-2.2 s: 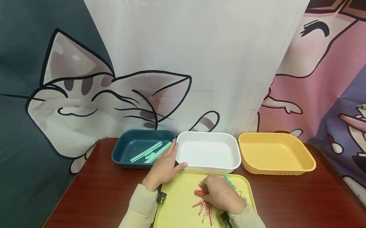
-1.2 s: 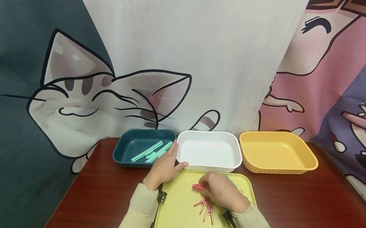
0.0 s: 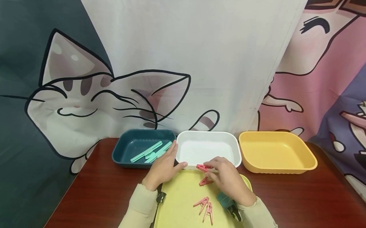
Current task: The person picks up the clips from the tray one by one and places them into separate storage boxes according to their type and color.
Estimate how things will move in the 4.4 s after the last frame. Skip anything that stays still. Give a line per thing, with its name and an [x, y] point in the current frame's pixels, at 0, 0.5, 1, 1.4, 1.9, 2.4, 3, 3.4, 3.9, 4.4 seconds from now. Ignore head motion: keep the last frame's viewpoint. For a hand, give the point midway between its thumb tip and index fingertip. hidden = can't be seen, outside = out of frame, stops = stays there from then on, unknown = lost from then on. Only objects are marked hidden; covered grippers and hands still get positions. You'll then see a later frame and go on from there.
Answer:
pink clothespin: [202, 168] [208, 162] [214, 159] [218, 157] [220, 157] [221, 158] [221, 161] stops
right hand: [204, 171] [210, 164] [216, 160] [220, 159] [222, 158] [222, 159] [222, 161] stops

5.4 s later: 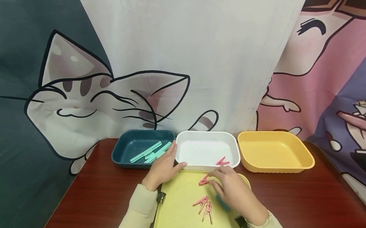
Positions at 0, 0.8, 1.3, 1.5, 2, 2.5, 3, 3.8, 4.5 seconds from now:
pink clothespin: [208, 211] [208, 211] [208, 211] [208, 211] [207, 211] [207, 208] [207, 206] [208, 203] [207, 199]
right hand: [207, 180] [206, 194] [208, 201] [208, 205] [208, 216] [204, 217] [206, 213] [209, 209] [209, 204]

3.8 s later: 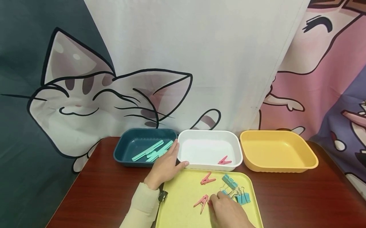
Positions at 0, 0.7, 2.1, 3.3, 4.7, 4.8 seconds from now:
pink clothespin: [210, 203] [208, 198] [208, 180] [207, 163] [201, 153] [200, 152]
right hand: [211, 208] [211, 203] [209, 182] [208, 166] [200, 154] [199, 154]

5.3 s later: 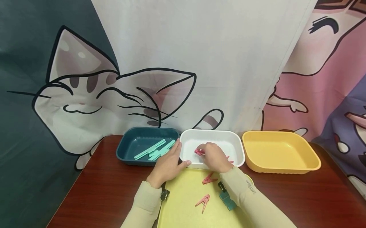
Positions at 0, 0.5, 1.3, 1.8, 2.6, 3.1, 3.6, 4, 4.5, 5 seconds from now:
right hand: [198, 154] [197, 156] [198, 159] [196, 158] [200, 152] [200, 155] [201, 160] [203, 166] [204, 172] [204, 178]

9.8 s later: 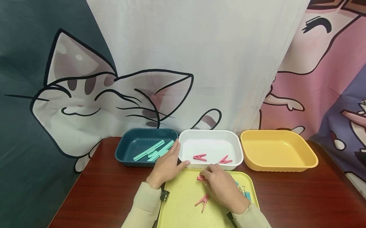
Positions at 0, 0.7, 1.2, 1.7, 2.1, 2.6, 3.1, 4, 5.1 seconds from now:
pink clothespin: [201, 178] [200, 173] [199, 170] [198, 166] [198, 163] [198, 160] [199, 155] [199, 149] [199, 146]
right hand: [201, 179] [200, 174] [199, 170] [200, 167] [200, 163] [199, 161] [199, 157] [199, 152] [201, 148]

